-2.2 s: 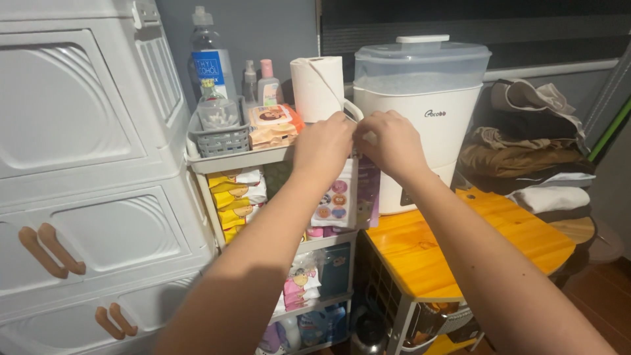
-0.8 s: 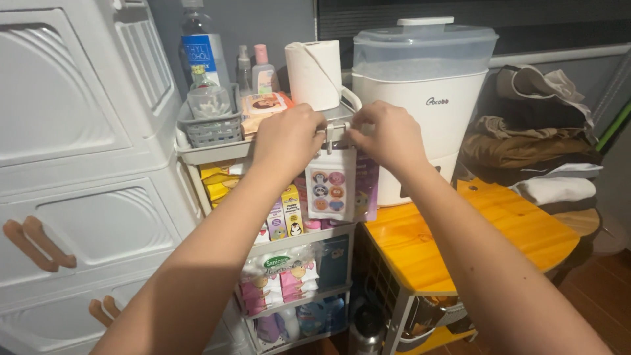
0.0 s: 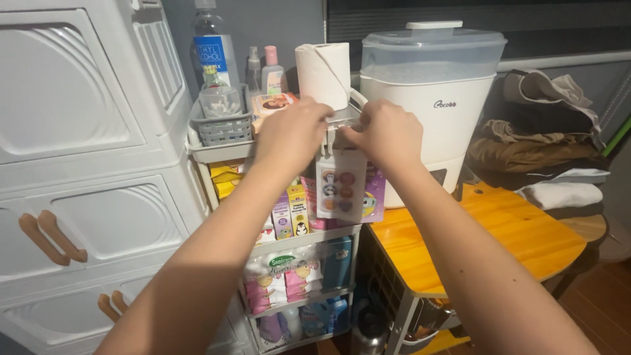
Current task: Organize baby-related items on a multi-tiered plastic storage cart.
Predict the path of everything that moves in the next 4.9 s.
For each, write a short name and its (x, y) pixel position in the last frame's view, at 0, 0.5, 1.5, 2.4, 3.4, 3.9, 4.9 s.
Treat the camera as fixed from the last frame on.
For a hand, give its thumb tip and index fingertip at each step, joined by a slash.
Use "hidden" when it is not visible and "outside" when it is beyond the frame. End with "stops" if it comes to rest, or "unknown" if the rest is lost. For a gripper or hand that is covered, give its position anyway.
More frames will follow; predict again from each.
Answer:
left hand: (323, 128)/(328, 120) (318, 135)/(314, 129) (301, 213)/(293, 184) (306, 207)/(299, 182) (222, 230)/(227, 195) (273, 293)/(266, 288) (311, 215)/(302, 185)
right hand: (345, 131)/(367, 128) (360, 125)/(363, 125) (365, 133)/(363, 133) (367, 136)/(363, 128) stops

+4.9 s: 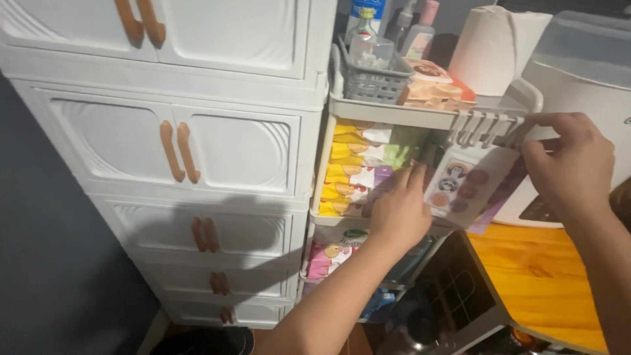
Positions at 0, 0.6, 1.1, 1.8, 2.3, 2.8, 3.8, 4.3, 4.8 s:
white pouch with round cartoon stickers: (465, 183) (469, 190) (466, 188) (466, 188) (471, 181) (474, 182) (475, 183) (496, 181) (494, 185)
purple pouch: (503, 195) (503, 195) (503, 195) (503, 195) (526, 182) (509, 194) (518, 196) (517, 212) (517, 212)
left hand: (423, 204)/(422, 170) (444, 213)/(430, 212) (380, 264)/(379, 271) (443, 187)/(421, 164) (464, 160)/(448, 148) (459, 161)/(445, 146) (457, 196)/(433, 169) (457, 175)/(447, 149) (478, 149)/(497, 110)
right hand: (533, 142)/(532, 128) (535, 145)/(532, 126) (532, 147)/(531, 123) (555, 160)/(571, 144) (537, 164)/(547, 149) (507, 122)/(505, 112) (545, 155)/(538, 144) (559, 149)/(544, 112) (532, 146)/(530, 112)

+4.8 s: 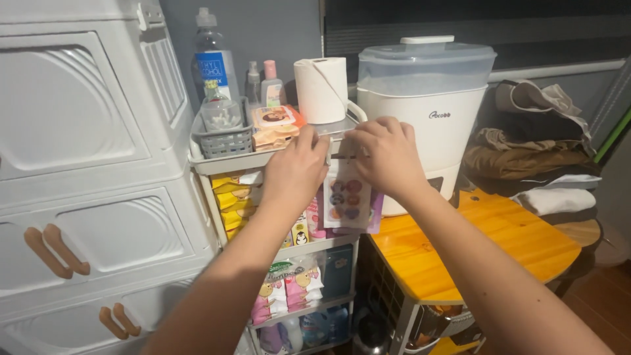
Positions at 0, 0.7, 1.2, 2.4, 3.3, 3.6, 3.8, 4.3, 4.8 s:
left hand: (325, 172)/(325, 140) (323, 171)/(316, 143) (326, 171)/(326, 140) (320, 172)/(318, 140) (312, 183)/(313, 157) (300, 219)/(295, 197) (297, 206)/(298, 193) (295, 203)/(298, 200) (298, 211)/(300, 198)

